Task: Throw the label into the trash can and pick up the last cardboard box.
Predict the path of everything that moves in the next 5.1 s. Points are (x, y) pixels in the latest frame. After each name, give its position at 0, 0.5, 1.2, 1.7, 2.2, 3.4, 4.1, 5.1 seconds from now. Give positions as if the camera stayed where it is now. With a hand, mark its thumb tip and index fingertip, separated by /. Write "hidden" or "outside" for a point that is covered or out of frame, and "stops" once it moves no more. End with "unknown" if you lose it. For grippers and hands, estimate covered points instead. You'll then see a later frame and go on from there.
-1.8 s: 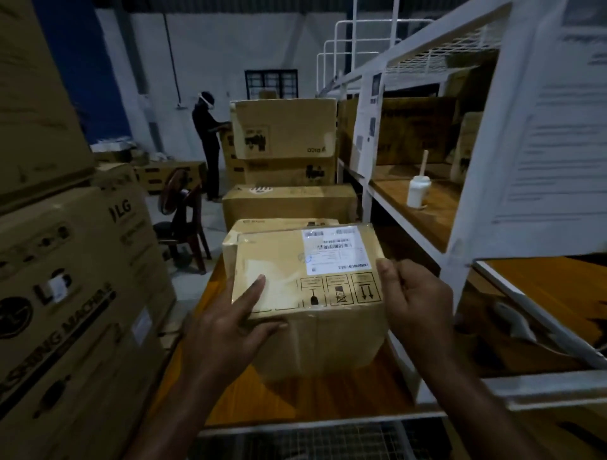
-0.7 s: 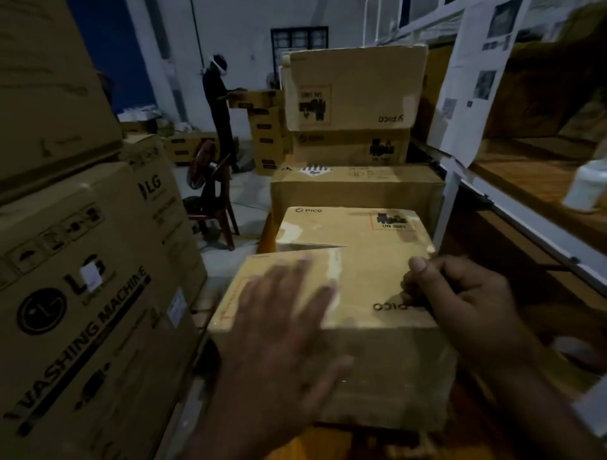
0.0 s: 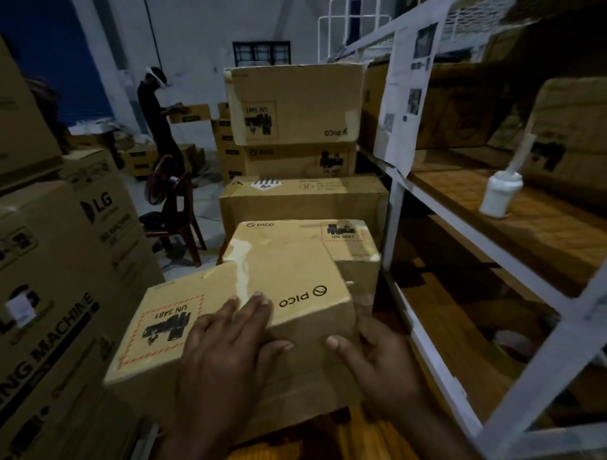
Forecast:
brown PICO cardboard box: (242, 337) (375, 323) hidden hidden (287, 340) (293, 353) stops
white barcode label: hidden hidden hidden hidden (237, 303) (265, 316) (255, 312) (255, 313)
left hand: (286, 345)/(267, 312) (301, 375)/(309, 293) unknown
right hand: (327, 334)/(330, 305) (286, 345)/(263, 331) unknown

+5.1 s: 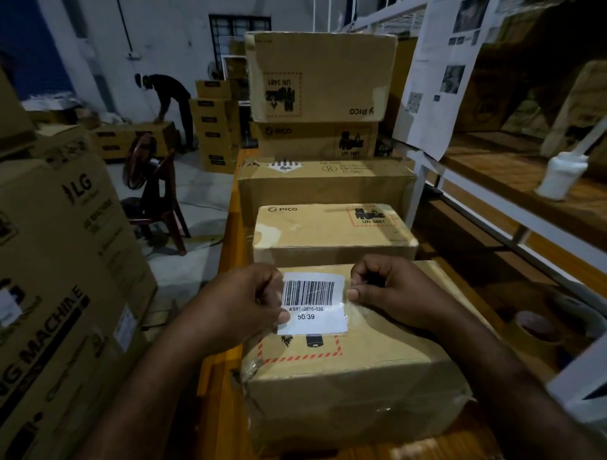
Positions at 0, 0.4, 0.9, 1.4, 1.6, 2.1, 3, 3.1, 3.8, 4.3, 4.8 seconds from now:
white barcode label: (312, 304) (320, 298) (314, 265) (301, 241) (299, 242) (304, 245) (302, 246) (303, 246) (303, 247) (299, 235) (270, 261)
left hand: (289, 308)/(282, 300) (303, 298)/(307, 280) (289, 253)/(287, 231) (288, 238)/(300, 238) (284, 235)/(299, 238) (290, 233)/(305, 247) (296, 236)/(295, 260) (295, 234)/(295, 259) (296, 235)/(299, 257) (282, 247)/(288, 235) (251, 274)/(258, 264)
right hand: (349, 293)/(351, 291) (346, 295)/(352, 291) (353, 275)/(360, 278) (269, 387)/(297, 303) (246, 362)/(277, 280) (255, 358)/(291, 285) (263, 355)/(296, 292) (249, 340)/(284, 282) (258, 364)/(273, 293) (286, 385)/(281, 317) (422, 285)/(438, 276)

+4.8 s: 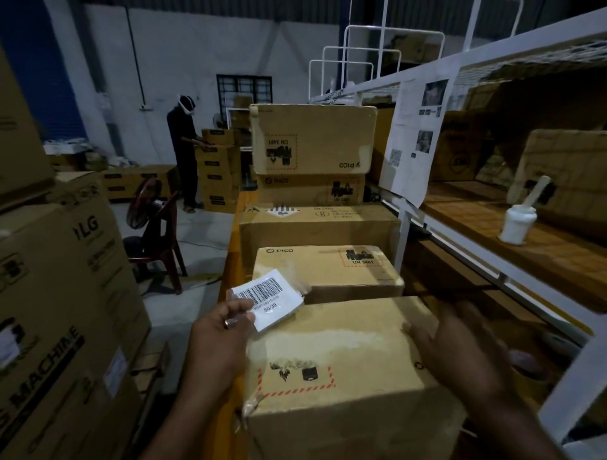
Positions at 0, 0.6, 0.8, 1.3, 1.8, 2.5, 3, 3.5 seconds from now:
brown PICO cardboard box: (346, 379) (331, 218) (329, 171) (331, 189) (321, 215) (339, 227) hidden hidden
white barcode label: (267, 299) (224, 70) (249, 44) (277, 103) (269, 124) (203, 252) outside hidden
left hand: (250, 311)/(256, 302) (193, 89)/(198, 72) (235, 70)/(234, 51) (263, 113)/(261, 102) (252, 131)/(253, 121) (184, 273)/(185, 262) outside unknown
right hand: (405, 321)/(420, 313) (445, 179)/(440, 111) (408, 172)/(411, 108) (394, 176)/(399, 144) (370, 175)/(378, 148) (213, 263)/(242, 290) outside unknown

